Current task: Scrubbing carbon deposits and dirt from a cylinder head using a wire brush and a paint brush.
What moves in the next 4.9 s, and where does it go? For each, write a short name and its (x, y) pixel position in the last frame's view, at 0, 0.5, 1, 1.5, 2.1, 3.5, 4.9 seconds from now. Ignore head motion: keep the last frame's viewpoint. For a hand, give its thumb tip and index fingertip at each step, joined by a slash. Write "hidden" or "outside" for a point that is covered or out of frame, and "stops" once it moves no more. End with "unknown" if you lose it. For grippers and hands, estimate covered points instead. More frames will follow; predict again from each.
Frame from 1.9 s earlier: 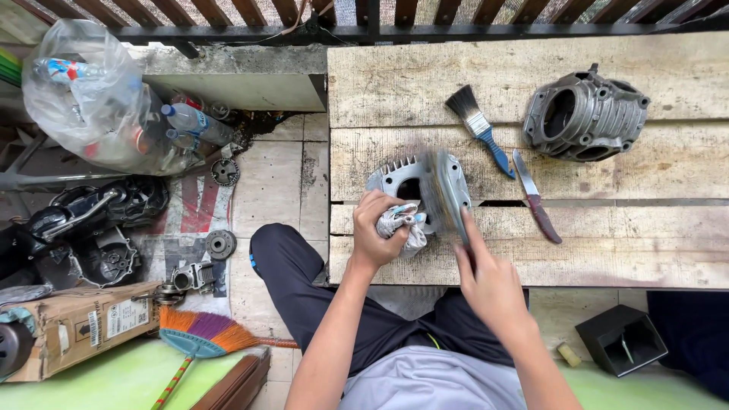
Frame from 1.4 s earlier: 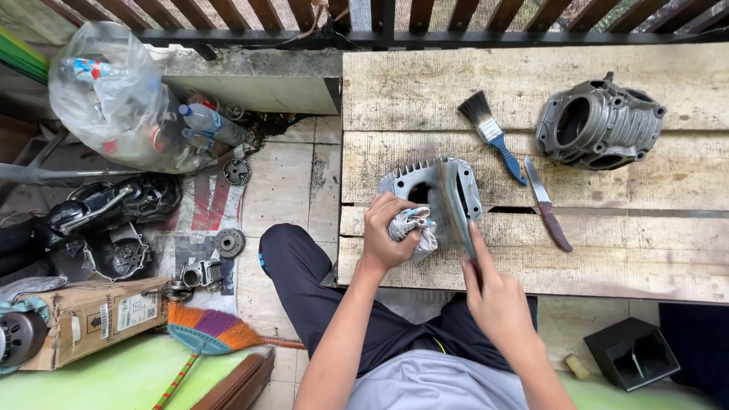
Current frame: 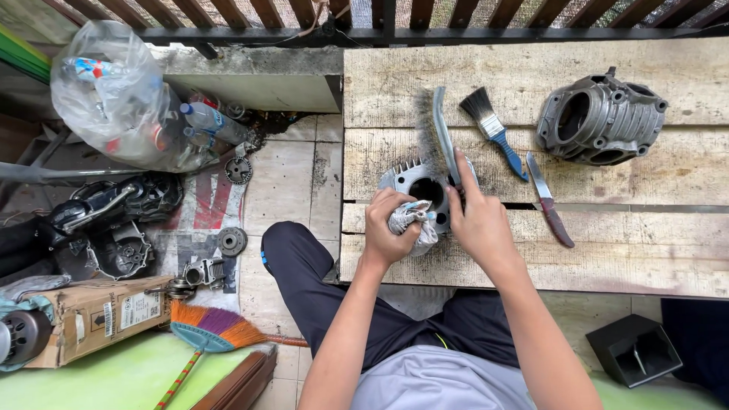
wire brush with red handle: (449, 157) (481, 205) (487, 215) (444, 148) (475, 206) (521, 210) (513, 175)
crumpled white rag: (413, 221) (396, 207) (401, 207) (403, 206) (401, 205) (402, 195) (403, 194)
left hand: (421, 223)/(418, 208) (417, 209)/(393, 185) (414, 204)/(396, 185) (416, 202)/(397, 185) (413, 204)/(394, 184) (416, 196)/(397, 175) (416, 195)/(397, 175)
right hand: (451, 190)/(458, 152) (472, 237)/(479, 197) (485, 254)/(491, 211) (446, 186)/(448, 144) (471, 236)/(475, 197) (517, 255)/(531, 212) (503, 215)/(505, 176)

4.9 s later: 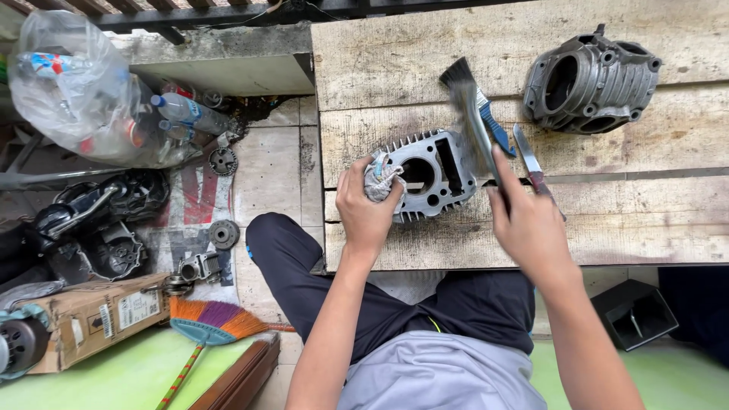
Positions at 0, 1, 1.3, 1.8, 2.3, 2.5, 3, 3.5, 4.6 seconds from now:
wire brush with red handle: (486, 154) (511, 214) (511, 214) (511, 214) (511, 214) (511, 214) (511, 214) (511, 214) (519, 206)
crumpled white rag: (382, 178) (482, 242) (451, 166) (453, 141) (452, 113) (438, 103) (341, 238) (380, 246) (339, 231)
left hand: (396, 178)/(374, 158) (449, 239)/(481, 212) (431, 195)/(418, 174) (451, 201)/(425, 191) (450, 199)/(424, 189) (430, 204)/(377, 169) (427, 215)/(367, 179) (394, 254)/(372, 230) (323, 202)/(327, 192)
right hand: (486, 193)/(486, 152) (471, 259)/(503, 235) (448, 177)/(460, 154) (447, 153)/(461, 130) (453, 119)/(462, 101) (449, 109)/(451, 83) (360, 241)/(335, 226) (397, 261)/(388, 234) (519, 217)/(542, 202)

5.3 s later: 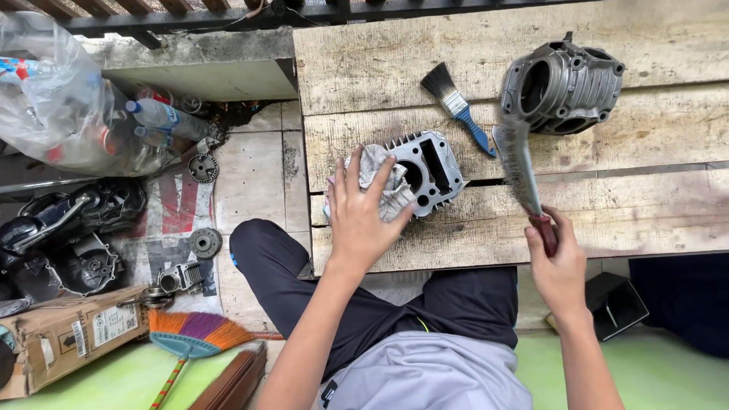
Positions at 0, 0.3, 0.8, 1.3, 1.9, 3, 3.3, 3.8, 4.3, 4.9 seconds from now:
wire brush with red handle: (529, 194) (490, 219) (470, 126) (449, 209) (442, 207) (442, 192) (410, 107) (445, 228) (396, 176) (369, 159)
crumpled white rag: (378, 182) (377, 182) (374, 180) (370, 182) (367, 184) (368, 182) (367, 182) (365, 184) (355, 191) (354, 195)
left hand: (409, 201)/(392, 156) (401, 185)/(386, 174) (394, 187)/(383, 171) (387, 187)/(381, 170) (385, 190)/(377, 171) (384, 188)/(376, 170) (382, 190)/(374, 172) (380, 190)/(368, 170) (364, 196)/(359, 176) (369, 197)/(349, 173)
right hand: (529, 227)/(539, 211) (509, 264)/(511, 222) (471, 166)/(471, 132) (462, 249)/(458, 210) (456, 251)/(454, 208) (448, 226)/(449, 187) (423, 148)/(419, 107) (454, 267)/(462, 227) (418, 214)/(409, 172) (390, 194)/(382, 153)

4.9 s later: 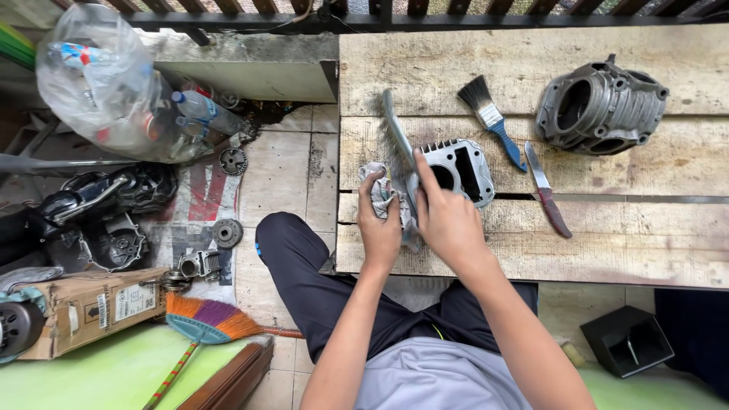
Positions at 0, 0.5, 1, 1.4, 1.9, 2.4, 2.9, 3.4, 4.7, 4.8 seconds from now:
wire brush with red handle: (409, 157) (457, 251) (418, 159) (451, 245) (424, 178) (434, 193) (456, 235) (438, 152) (499, 224) (496, 195)
right hand: (421, 196)/(417, 156) (466, 288)/(471, 244) (430, 203)/(434, 157) (463, 284)/(469, 243) (434, 211)/(435, 170) (442, 229)/(443, 189) (464, 274)/(471, 229) (443, 188)/(445, 149) (502, 263)/(517, 220) (496, 228)/(511, 186)

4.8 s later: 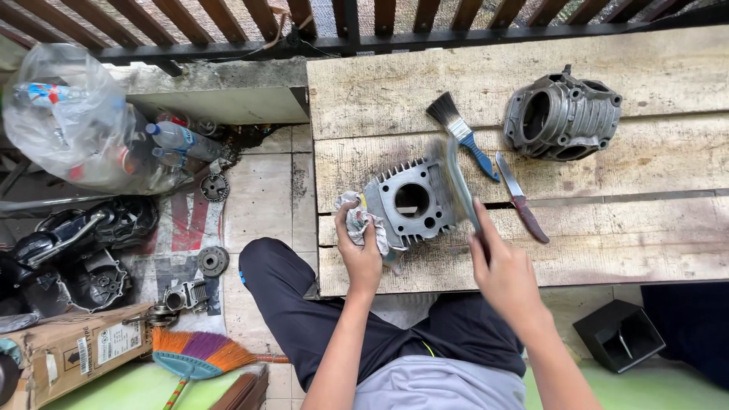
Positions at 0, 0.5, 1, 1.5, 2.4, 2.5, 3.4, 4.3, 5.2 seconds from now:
wire brush with red handle: (469, 207) (482, 229) (485, 173) (501, 262) (504, 263) (497, 258) (433, 175) (424, 221) (444, 247)
right hand: (473, 240)/(482, 198) (485, 268)/(496, 225) (489, 206)/(492, 171) (501, 296)/(505, 259) (506, 299)/(516, 263) (497, 300)/(510, 263) (443, 212)/(442, 175) (439, 256)/(439, 216) (457, 290)/(457, 244)

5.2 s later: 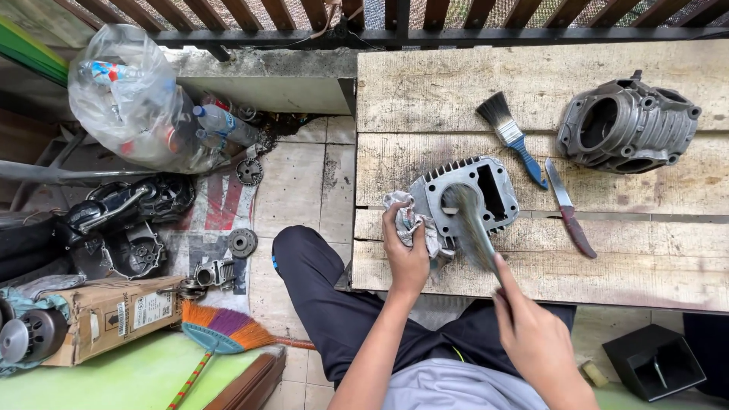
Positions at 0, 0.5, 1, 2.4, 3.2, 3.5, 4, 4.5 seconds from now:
wire brush with red handle: (487, 253) (437, 167) (478, 261) (458, 219) (479, 214) (506, 238) (511, 217) (498, 178)
right hand: (497, 298)/(503, 251) (451, 209)/(443, 166) (494, 308)/(488, 268) (476, 263)/(476, 217) (491, 263)/(487, 218) (514, 278)/(512, 236) (516, 261)/(518, 214) (506, 222)/(513, 177)

